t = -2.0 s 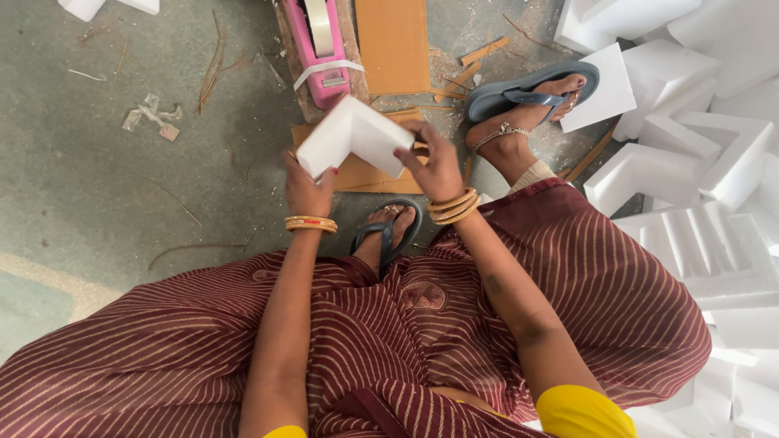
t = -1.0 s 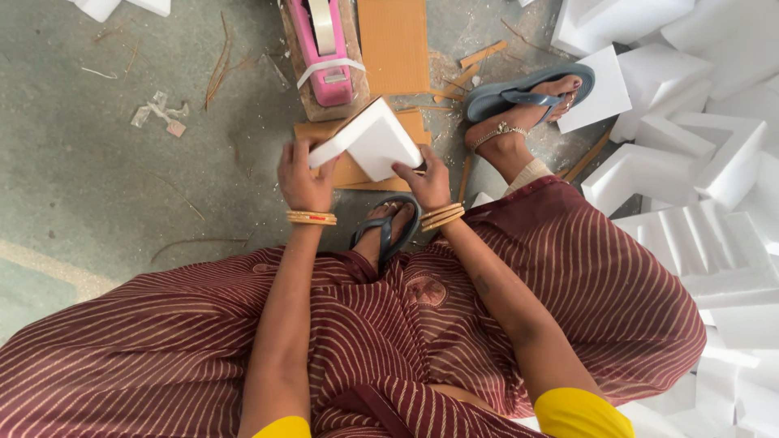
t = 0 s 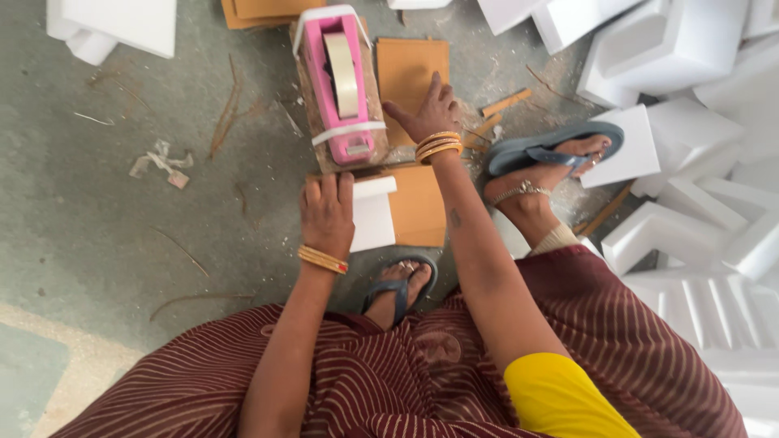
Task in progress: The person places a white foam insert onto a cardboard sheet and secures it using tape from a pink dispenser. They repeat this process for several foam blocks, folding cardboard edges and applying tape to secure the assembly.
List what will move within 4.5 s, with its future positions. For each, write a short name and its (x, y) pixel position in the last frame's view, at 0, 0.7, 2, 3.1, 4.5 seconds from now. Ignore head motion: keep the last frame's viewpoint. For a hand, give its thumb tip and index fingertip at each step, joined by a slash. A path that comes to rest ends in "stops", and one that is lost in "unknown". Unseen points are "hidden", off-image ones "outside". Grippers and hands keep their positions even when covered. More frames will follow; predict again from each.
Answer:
white L-shaped foam insert: (370, 209) (361, 214) (358, 169) (376, 189) (362, 191)
brown cardboard backing sheet: hidden hidden hidden (381, 176) (361, 177)
brown cardboard liner sheet: (413, 85) (405, 213) (354, 221) (362, 246) (365, 238)
left hand: (343, 198)/(345, 174) (339, 194)/(353, 175) (322, 238)/(342, 169) (356, 198)/(356, 180) (352, 207)/(323, 187)
right hand: (387, 109)/(440, 72) (384, 236)/(434, 176) (361, 236)/(381, 196) (376, 205)/(386, 175) (375, 206)/(379, 189)

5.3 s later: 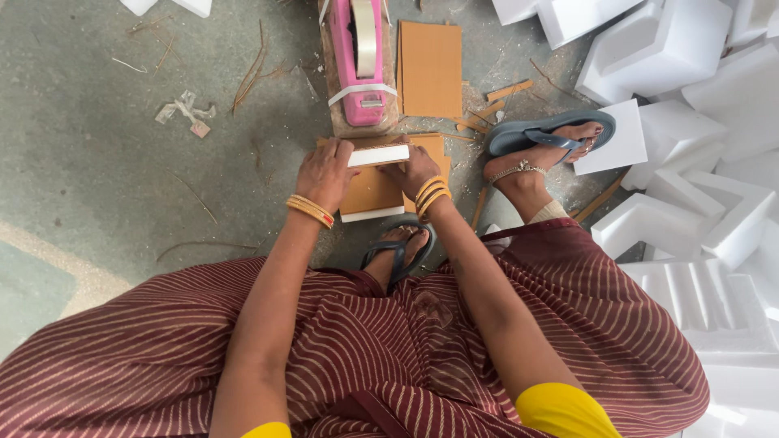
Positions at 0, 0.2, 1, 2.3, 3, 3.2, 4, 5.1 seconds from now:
white L-shaped foam insert: (375, 158) (376, 160) (376, 156) (377, 165) (383, 184) (385, 186) (382, 190) (372, 167)
brown cardboard backing sheet: (376, 142) (379, 144) hidden (375, 148) (374, 166) (379, 169) (376, 172) hidden
brown cardboard liner sheet: (371, 190) (371, 191) (366, 191) (372, 193) (376, 200) (376, 202) (377, 205) (352, 191)
left hand: (360, 170)/(349, 150) (360, 172)/(348, 155) (359, 168)/(351, 149) (356, 175)/(352, 159) (350, 184)/(359, 168) (351, 183)/(358, 168) (353, 186)/(358, 172) (382, 212)/(378, 219)
right hand: (384, 168)/(393, 151) (415, 137)/(401, 128) (380, 187)/(380, 187) (375, 123)/(387, 78) (377, 163)/(396, 120) (378, 160)/(396, 140) (373, 162)/(384, 162) (385, 196)/(374, 146)

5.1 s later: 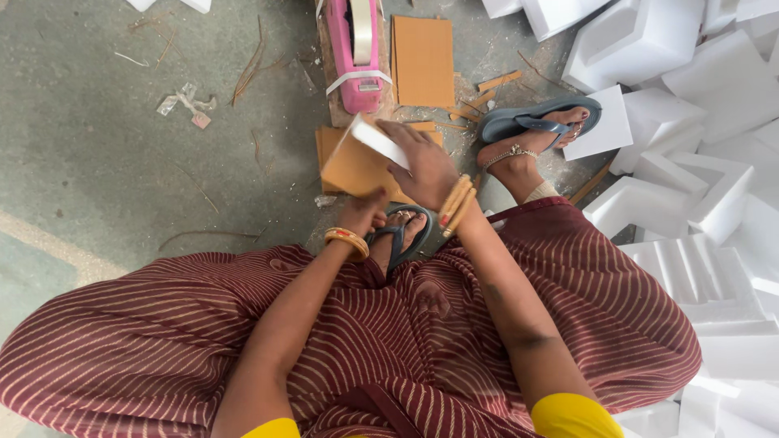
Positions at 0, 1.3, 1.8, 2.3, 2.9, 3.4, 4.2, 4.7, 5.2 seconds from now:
white L-shaped foam insert: (375, 145) (381, 138) (378, 136) (380, 129) (380, 128) (380, 133) (379, 137) (383, 155) (383, 162)
brown cardboard backing sheet: hidden (381, 125) hidden hidden hidden hidden hidden (378, 141) (379, 148)
brown cardboard liner sheet: (355, 168) (380, 174) (377, 168) (373, 170) (374, 171) (372, 172) (377, 171) (378, 177) (379, 182)
left hand: (384, 192)/(379, 200) (364, 153)/(353, 129) (364, 148)/(354, 126) (366, 142)/(358, 124) (369, 142)/(359, 125) (357, 142)/(358, 121) (361, 147)/(362, 126) (354, 160)/(364, 139) (356, 162)/(363, 143)
right hand: (389, 169)/(378, 118) (389, 147)/(398, 123) (413, 96)/(399, 85) (385, 155)/(385, 156) (378, 145)/(408, 130) (379, 158)/(399, 133) (374, 109)/(386, 62) (373, 139)/(385, 95) (381, 139)/(385, 129)

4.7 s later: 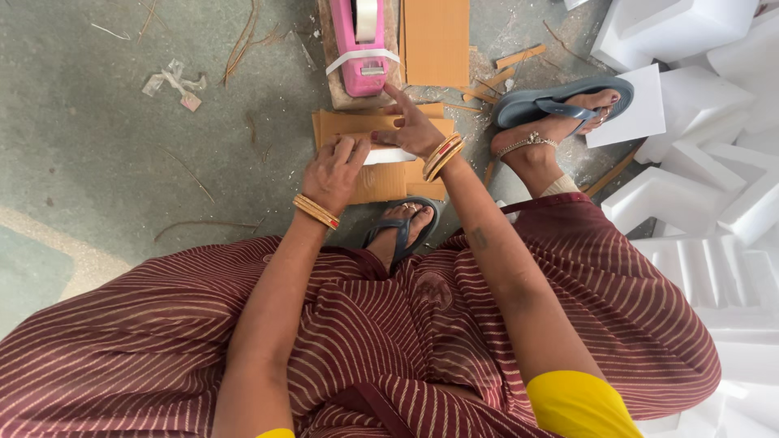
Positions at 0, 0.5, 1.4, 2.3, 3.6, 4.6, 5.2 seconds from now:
white L-shaped foam insert: (385, 157) (385, 159) (364, 131) (379, 111) (377, 141) (393, 181) (400, 187)
brown cardboard backing sheet: (379, 142) (381, 144) hidden hidden hidden (374, 155) (388, 160)
brown cardboard liner sheet: (379, 181) (380, 186) (377, 170) (378, 153) (385, 166) hidden hidden
left hand: (353, 163)/(363, 140) (355, 165)/(362, 145) (366, 156)/(340, 95) (360, 124)/(343, 90) (357, 158)/(354, 128) (377, 178)/(381, 159) (378, 187)/(383, 164)
right hand: (374, 136)/(387, 85) (384, 131)/(389, 119) (390, 154)/(403, 133) (390, 144)/(389, 145) (383, 105)/(395, 57) (391, 152)/(401, 107) (400, 165)/(411, 131)

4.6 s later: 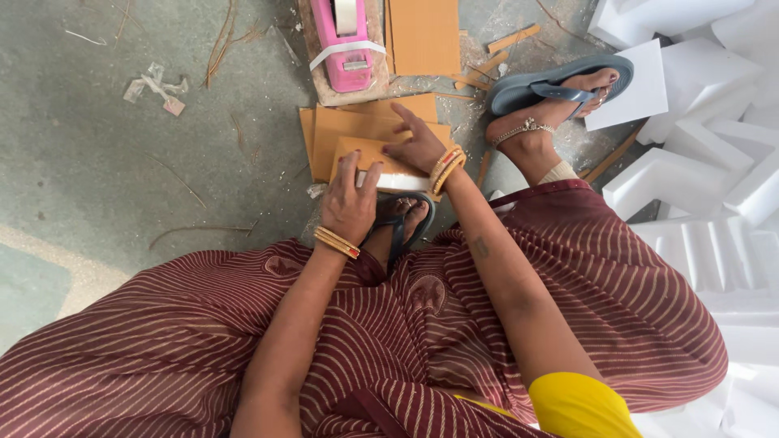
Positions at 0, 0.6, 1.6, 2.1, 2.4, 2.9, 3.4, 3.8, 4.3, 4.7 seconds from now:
white L-shaped foam insert: (389, 181) (397, 188) (364, 128) (478, 195) hidden hidden hidden hidden hidden hidden
brown cardboard liner sheet: hidden hidden (368, 136) (478, 195) hidden hidden hidden hidden hidden hidden
white L-shaped foam insert: hidden hidden hidden hidden hidden outside outside outside outside (456, 131)
brown cardboard backing sheet: (377, 131) (377, 131) (377, 131) (377, 131) (377, 131) (377, 131) (377, 131) (377, 131) (389, 161) (387, 158)
left hand: (372, 180)/(376, 161) (374, 189)/(378, 166) (333, 148)/(323, 131) (342, 174)/(341, 156) (349, 180)/(337, 160) (347, 188)/(332, 163) (344, 182)/(328, 157) (349, 179)/(329, 157) (351, 172)/(330, 148) (350, 167)/(329, 146)
right hand: (387, 151)/(396, 104) (396, 164)/(407, 128) (415, 150)/(421, 113) (523, 185)/(525, 148) outside outside outside outside outside (485, 152)/(500, 120)

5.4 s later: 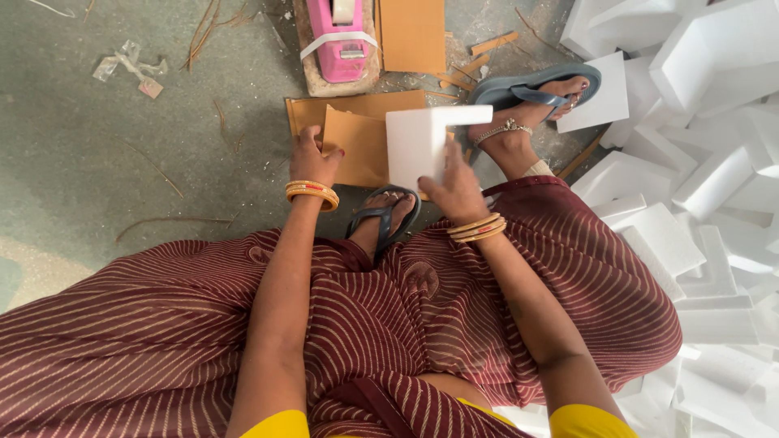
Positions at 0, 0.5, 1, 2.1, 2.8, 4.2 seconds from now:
white L-shaped foam insert: (426, 142) (448, 104) (411, 152) (414, 141) (398, 133) (364, 130)
brown cardboard backing sheet: (368, 150) (373, 147) (362, 141) (442, 93) (405, 114) (379, 64)
brown cardboard liner sheet: (413, 29) (413, 29) (413, 29) (413, 29) (413, 29) (425, 77)
left hand: (340, 152)/(319, 131) (338, 147)/(319, 141) (336, 139)/(319, 130) (375, 158)/(355, 127) (353, 150)/(332, 133) (346, 124)/(343, 96)
right hand: (425, 178)/(447, 137) (482, 123)/(496, 90) (424, 122)/(428, 107) (425, 136)/(447, 92) (406, 153)/(423, 130) (387, 130)/(442, 68)

